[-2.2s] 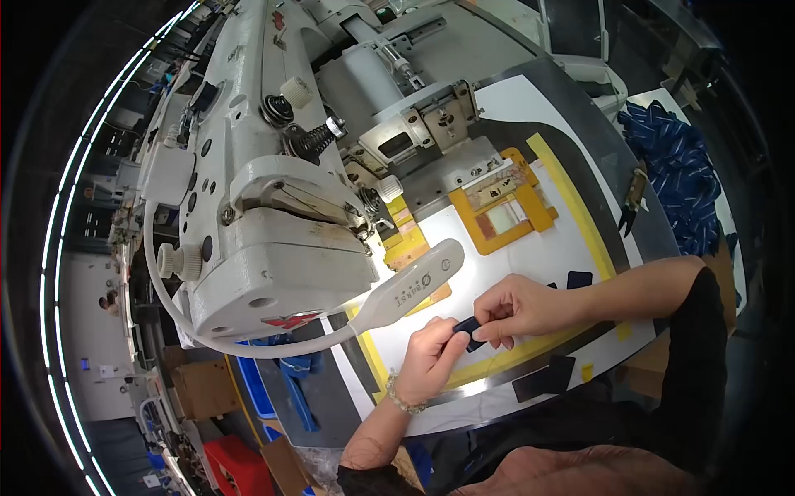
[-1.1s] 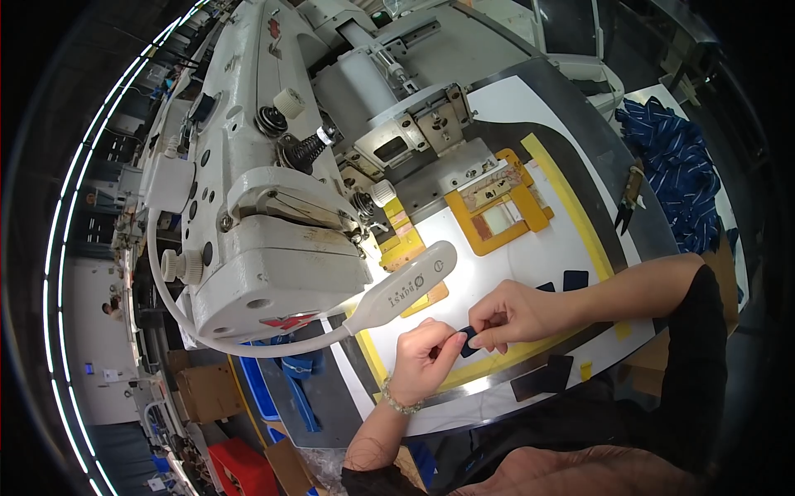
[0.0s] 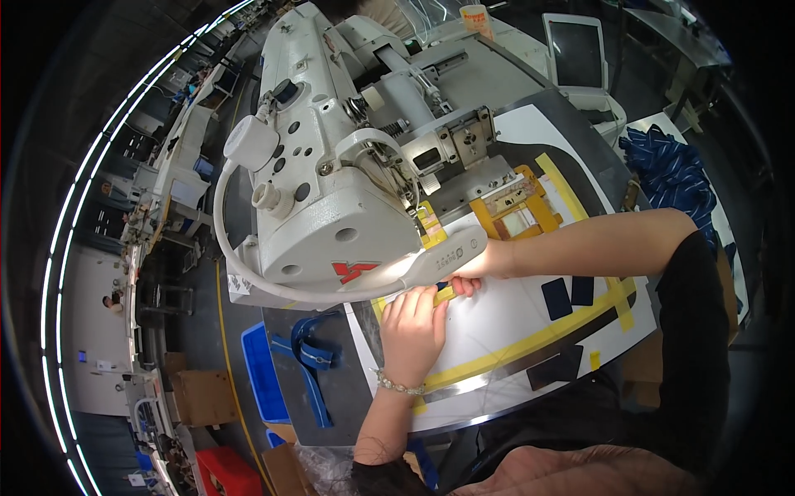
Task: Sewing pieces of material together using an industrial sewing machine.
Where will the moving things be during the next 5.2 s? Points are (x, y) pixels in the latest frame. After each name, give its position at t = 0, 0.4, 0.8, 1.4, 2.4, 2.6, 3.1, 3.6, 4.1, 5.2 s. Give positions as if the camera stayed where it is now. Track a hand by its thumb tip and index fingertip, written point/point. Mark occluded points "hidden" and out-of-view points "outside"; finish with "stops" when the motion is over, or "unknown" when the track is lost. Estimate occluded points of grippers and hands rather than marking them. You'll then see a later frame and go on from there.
left hand: (441, 303)/(433, 295) (466, 325)/(450, 293) (479, 328)/(455, 293) (461, 323)/(443, 292) (437, 320)/(426, 303) (430, 320)/(424, 307) (441, 309)/(430, 310) (442, 290)/(436, 282) (437, 295)/(438, 291) (439, 316)/(425, 322)
right hand: (440, 276)/(444, 281) (439, 274)/(449, 284) (440, 278)/(454, 284) (450, 280)/(456, 282) (478, 281)/(466, 284) (477, 282)/(468, 284) (480, 262)/(462, 255) (478, 256)/(466, 252) (475, 262)/(462, 260) (476, 278)/(456, 277)

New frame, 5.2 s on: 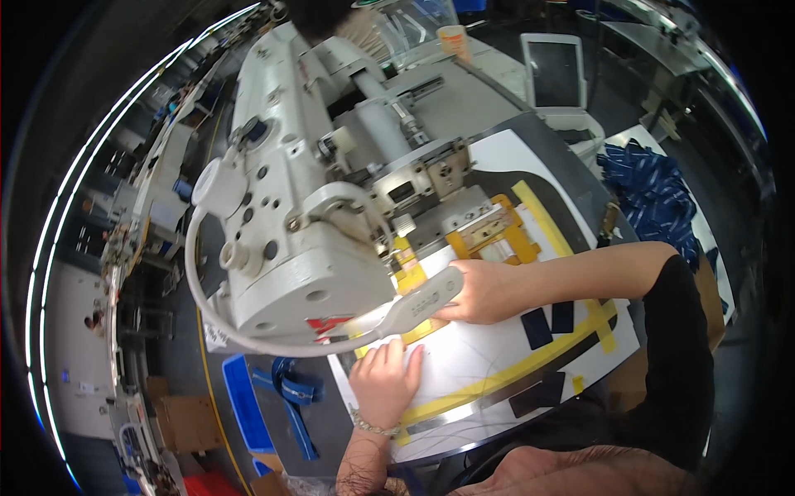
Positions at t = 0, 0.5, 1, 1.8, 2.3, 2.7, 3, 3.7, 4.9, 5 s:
blue zipper: hidden hidden hidden (722, 162) (526, 337) (512, 319) (521, 319) (503, 336) (490, 274) (493, 273)
blue zipper: hidden hidden hidden (715, 175) (513, 365) (519, 332) (530, 332) (517, 344) (537, 328) (537, 328)
left hand: (420, 349)/(406, 356) (433, 370)/(431, 365) (458, 371)/(466, 363) (461, 371)/(472, 361) (413, 378)/(451, 305) (467, 383)/(464, 353) (465, 373)/(457, 364) (477, 364)/(468, 363) (483, 361)/(474, 333) (487, 360)/(474, 327)
right hand: (456, 310)/(436, 310) (672, 190)/(670, 181) (678, 241)/(688, 230) (745, 174)/(745, 167) (567, 311)/(565, 286) (569, 284)/(571, 278) (590, 296)/(592, 276) (529, 322)/(497, 291) (519, 251)/(494, 243) (517, 252)/(493, 244)

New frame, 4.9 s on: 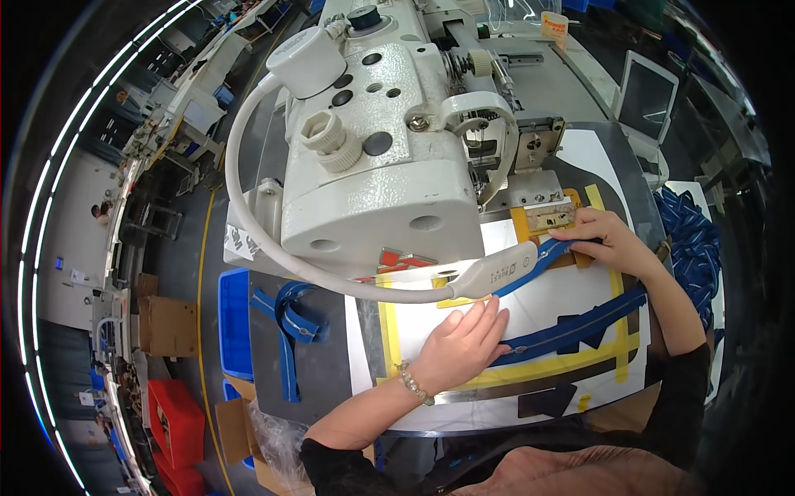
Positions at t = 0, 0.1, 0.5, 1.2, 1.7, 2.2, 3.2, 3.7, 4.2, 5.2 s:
blue zipper: (538, 264) (541, 263) (545, 260) (535, 255) (532, 250) (571, 252) (574, 248) (585, 253) (606, 255) hidden
left hand: (502, 349)/(504, 317) (505, 349)/(506, 311) (507, 353)/(508, 304) (503, 354)/(504, 312) (499, 353)/(495, 299) (501, 350)/(496, 296) (501, 372)/(513, 360) (508, 368)/(501, 317) stops
right hand: (571, 251)/(552, 234) (569, 252)/(551, 235) (566, 258)/(545, 241) (545, 260)/(527, 256) (527, 278)/(514, 265) (615, 253)/(589, 194) (499, 272)/(496, 267) (532, 292)/(518, 286) (538, 292)/(527, 281) (543, 322)/(528, 316)

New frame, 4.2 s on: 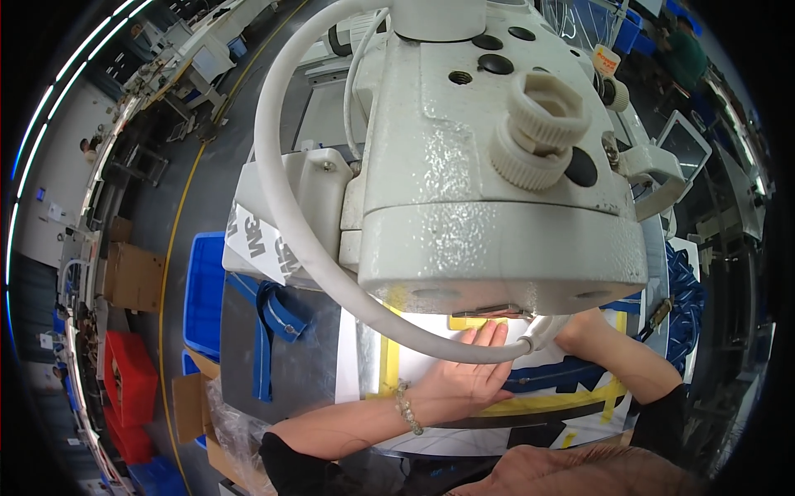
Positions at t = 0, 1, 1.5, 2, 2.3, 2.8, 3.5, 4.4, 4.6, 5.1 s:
right hand: (546, 325)/(537, 312) (549, 358)/(537, 350) (548, 338)/(535, 328) (551, 318)/(535, 305) (549, 325)/(538, 314) (547, 325)/(537, 311) (550, 331)/(540, 311) (559, 320)/(550, 311) (549, 325)/(537, 310) (529, 337)/(512, 322)

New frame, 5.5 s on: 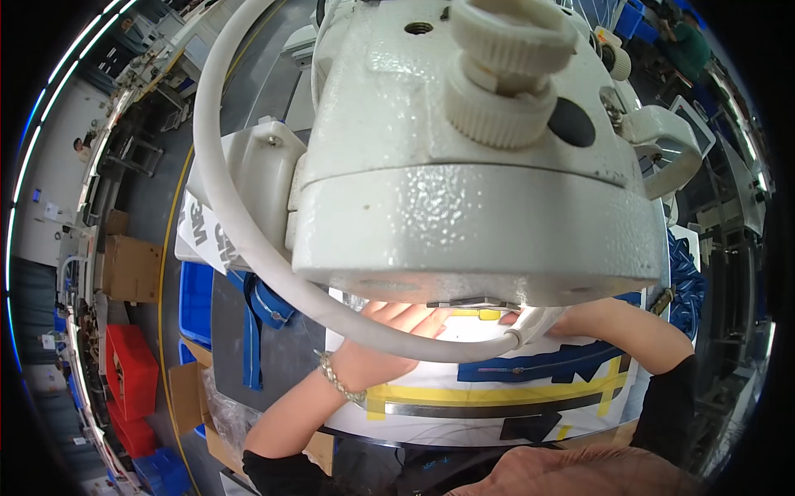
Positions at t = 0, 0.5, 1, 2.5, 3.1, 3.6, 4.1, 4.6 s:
left hand: (434, 331)/(445, 311) (438, 320)/(437, 298) (442, 317)/(452, 296) (433, 328)/(443, 305) unknown
right hand: (514, 321)/(501, 290) (519, 318)/(499, 298) (522, 313)/(502, 301) (513, 310)/(499, 290) (514, 309)/(501, 293) (516, 314)/(504, 298) (500, 289)/(482, 282) (490, 317)/(471, 293)

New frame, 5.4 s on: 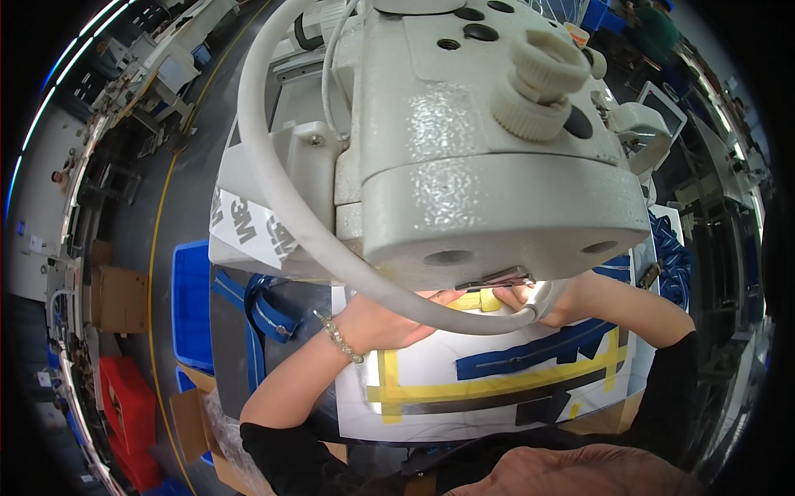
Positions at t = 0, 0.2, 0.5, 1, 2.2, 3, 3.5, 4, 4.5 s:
blue zipper: (611, 268) (603, 268) (565, 268) (574, 264) (622, 280) (621, 279) (624, 279) (626, 279) hidden
left hand: (434, 318)/(457, 291) (431, 319)/(453, 289) (407, 328)/(417, 302) (441, 327)/(439, 304) (443, 327)/(441, 300) (450, 331)/(430, 304) (449, 336)/(428, 304) (454, 331)/(442, 300) (442, 333)/(445, 301)
right hand: (528, 296)/(513, 294) (535, 308)/(518, 304) (525, 334)/(508, 326) (531, 319)/(517, 308) (511, 319)/(493, 315) (504, 318)/(493, 306) (505, 313)/(496, 305) (508, 314)/(496, 303) (512, 315)/(494, 291)

